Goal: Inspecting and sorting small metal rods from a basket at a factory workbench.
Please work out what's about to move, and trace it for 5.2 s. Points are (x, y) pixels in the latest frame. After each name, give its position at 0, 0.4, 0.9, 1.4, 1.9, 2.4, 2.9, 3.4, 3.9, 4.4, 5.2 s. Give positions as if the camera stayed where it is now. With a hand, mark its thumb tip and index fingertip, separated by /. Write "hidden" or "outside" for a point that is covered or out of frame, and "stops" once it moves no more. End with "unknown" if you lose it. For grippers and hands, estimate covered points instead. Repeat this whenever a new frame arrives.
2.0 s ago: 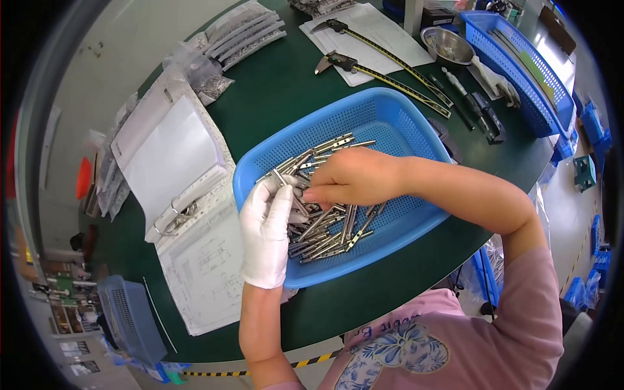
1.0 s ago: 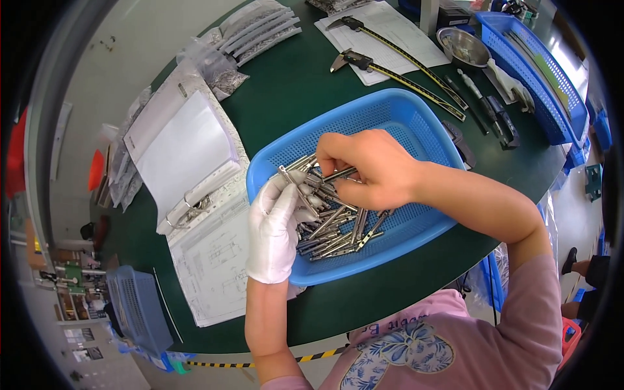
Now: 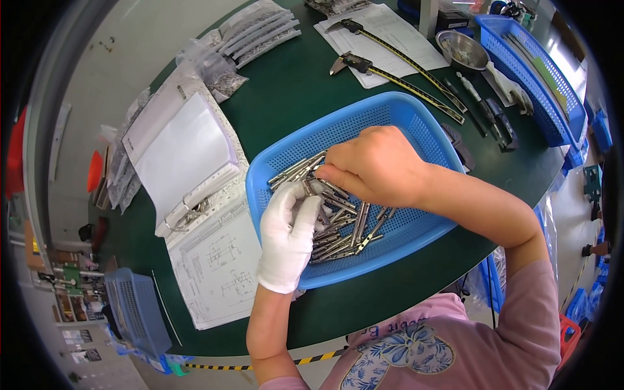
silver metal rod: (311, 198) (310, 193) (308, 195) (310, 195) (306, 194) (308, 194) (313, 195) (320, 192) stops
small dark plug gauge: (321, 170) (330, 162) (332, 161) (334, 159) (336, 157) (330, 161) hidden hidden hidden (336, 163) hidden
left hand: (317, 200)/(321, 191) (313, 196)/(318, 188) (306, 193)/(313, 184) (306, 192)/(313, 184) (305, 193)/(313, 184) (310, 194)/(317, 184) (315, 195)/(320, 186) (322, 195)/(325, 186) (322, 196)/(326, 187) (330, 202)/(331, 185) (329, 202)/(343, 195)
right hand: (325, 179)/(348, 173) (327, 169)/(341, 161) (341, 158)/(346, 153) (337, 156)/(349, 151) (334, 162)/(350, 156) (336, 167)/(345, 156) (337, 164)/(345, 159) (340, 166)/(346, 159) (337, 167)/(339, 162) (336, 166)/(339, 160) (342, 172)/(351, 166)

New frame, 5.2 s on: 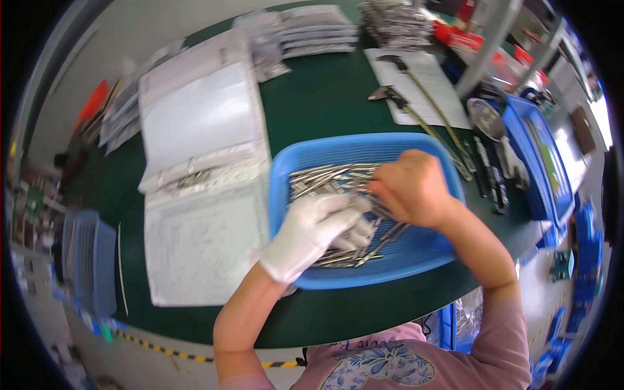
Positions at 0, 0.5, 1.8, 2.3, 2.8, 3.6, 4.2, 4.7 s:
silver metal rod: (352, 200) (369, 187) (349, 193) (345, 196) (337, 199) (341, 199) stops
small dark plug gauge: hidden hidden (370, 178) (370, 176) (364, 184) (361, 185) (368, 198) (373, 192)
left hand: (357, 210)/(367, 209) (372, 197)/(381, 195) (353, 205)/(363, 199) (352, 206)/(358, 200) (341, 209)/(345, 203) (344, 205)/(352, 202) (350, 206)/(352, 200) (354, 207)/(357, 200)
right hand: (374, 188)/(384, 185) (392, 181)/(392, 163) (368, 190)/(370, 168) (368, 186)/(370, 171) (354, 192)/(361, 172) (360, 193)/(365, 172) (374, 201)/(376, 187) (375, 197)/(381, 185)

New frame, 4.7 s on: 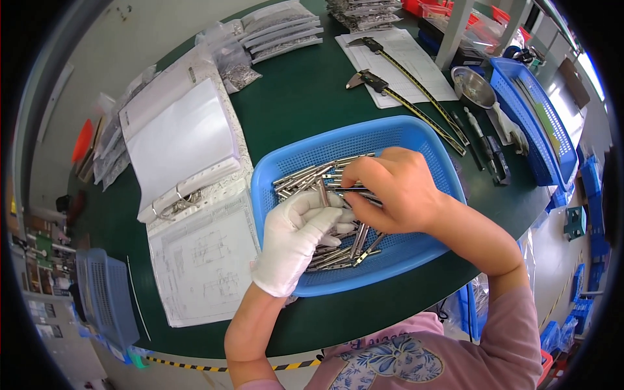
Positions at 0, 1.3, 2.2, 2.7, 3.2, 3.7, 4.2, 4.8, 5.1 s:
silver metal rod: (325, 200) (319, 196) hidden hidden hidden (280, 201) (305, 186) (310, 190) (312, 194)
small dark plug gauge: (352, 189) (348, 168) (476, 183) stops
black plug gauge with steel tips: hidden hidden hidden hidden hidden hidden (384, 149) (335, 178) (339, 179)
left hand: (335, 208)/(339, 199) (324, 203)/(330, 199) (250, 200)/(262, 205) (266, 210)/(275, 214) (277, 220)/(283, 217) (281, 200)/(290, 200) (304, 196)/(314, 177) (314, 200)/(327, 183) (318, 203)/(329, 187)
right hand: (354, 194)/(357, 182) (347, 176)/(354, 165) (476, 194)/(476, 183) (469, 103)/(467, 101) (472, 108)/(470, 102) (474, 93)/(478, 98) (388, 154)/(388, 145) (343, 178)/(344, 172) (338, 184)/(348, 174)

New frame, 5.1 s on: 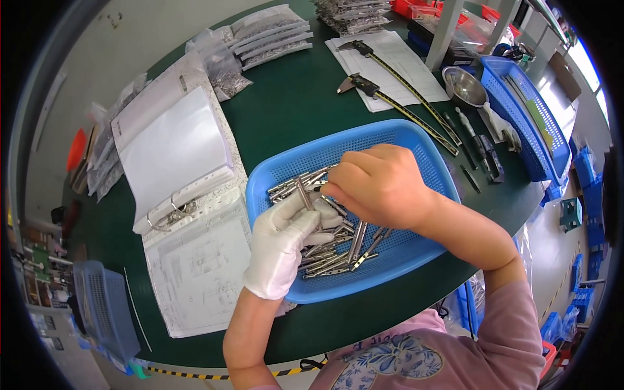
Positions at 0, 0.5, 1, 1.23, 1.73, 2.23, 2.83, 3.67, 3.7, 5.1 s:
silver metal rod: (307, 202) (302, 211) (315, 204) (309, 207) (310, 205) (309, 206) (321, 196) (318, 194) (318, 194) (321, 189)
black plug gauge with steel tips: (333, 187) (333, 188) (332, 190) (332, 190) (333, 190) (332, 193) hidden hidden hidden (351, 177)
left hand: (313, 211)/(324, 194) (307, 218)/(316, 205) (319, 212)/(328, 198) (313, 214)/(324, 197) (315, 212)/(325, 197) (314, 214)/(326, 198) (322, 205)/(332, 193) (324, 203)/(336, 189) (322, 203)/(335, 190) (327, 203)/(340, 188)
right hand: (332, 191)/(342, 182) (329, 208)/(333, 197) (332, 201)/(353, 186) (333, 199)/(341, 186) (340, 194)/(342, 187) (336, 198)/(337, 188) (349, 187)/(356, 177) (359, 178)/(365, 171) (355, 178)/(362, 171) (352, 177)/(359, 172)

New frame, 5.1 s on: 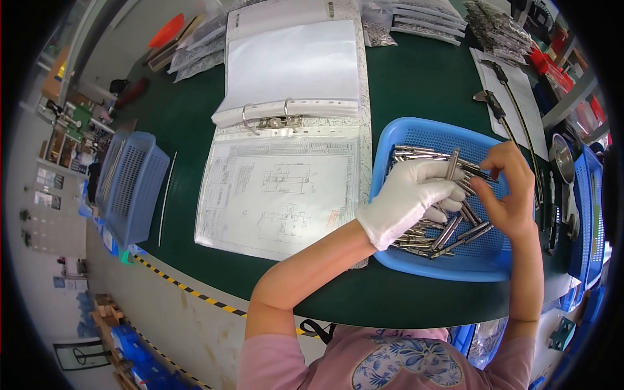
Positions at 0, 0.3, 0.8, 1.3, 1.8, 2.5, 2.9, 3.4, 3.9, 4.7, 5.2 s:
silver metal rod: (450, 171) (450, 172) (441, 173) (439, 176) (439, 176) (439, 179) (450, 176) (442, 174) (441, 177) (444, 178) (440, 182)
black plug gauge with steel tips: (480, 175) (480, 174) (471, 175) (467, 179) (466, 178) (462, 176) (474, 177) (468, 174) (469, 178) stops
left hand: (453, 185)/(462, 179) (452, 184)/(461, 179) (445, 184)/(453, 181) (441, 185)/(448, 180) (440, 187)/(449, 182) (443, 185)/(450, 176) (449, 187)/(456, 185) (445, 188)/(451, 181) (442, 190)/(450, 184) stops
right hand: (480, 176)/(488, 175) (480, 176)/(486, 177) (469, 179)/(480, 173) (463, 184)/(476, 177) (464, 182)/(474, 175) (457, 185)/(459, 188) (468, 182)/(472, 176) (461, 180)/(471, 165) (458, 185)/(468, 164) (462, 180)/(465, 171) (460, 183)/(462, 175)

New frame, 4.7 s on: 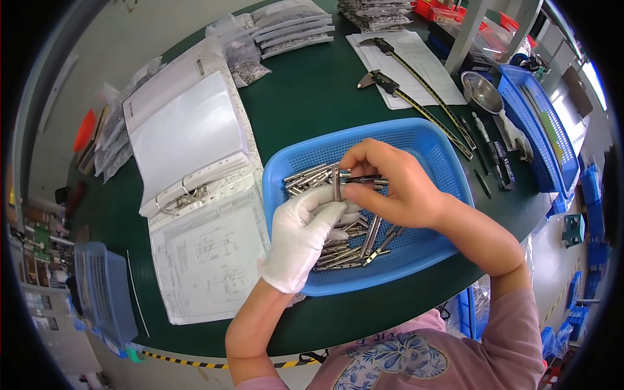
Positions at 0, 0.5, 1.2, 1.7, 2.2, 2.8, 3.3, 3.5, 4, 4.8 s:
silver metal rod: (337, 190) (335, 195) (340, 183) (343, 182) (330, 186) (321, 187) (322, 190) (328, 193) (331, 181) (324, 184)
black plug gauge with steel tips: (363, 179) (360, 181) (365, 172) (375, 171) (358, 175) (351, 172) (348, 183) (353, 188) (362, 173) (380, 177)
left hand: (341, 203)/(348, 191) (339, 205)/(345, 191) (343, 198)/(353, 187) (342, 194)/(355, 183) (333, 196)/(343, 187) (328, 197)/(337, 187) (327, 199)/(339, 189) (332, 198)/(341, 186) (337, 191)/(349, 182) (330, 193)/(340, 182)
right hand: (355, 184)/(354, 174) (351, 189)/(352, 180) (361, 182)/(364, 171) (366, 180)/(366, 166) (358, 184)/(358, 169) (353, 183)/(358, 170) (349, 192)/(357, 182) (350, 192)/(365, 186) (364, 176)/(372, 172) (360, 178)/(375, 176)

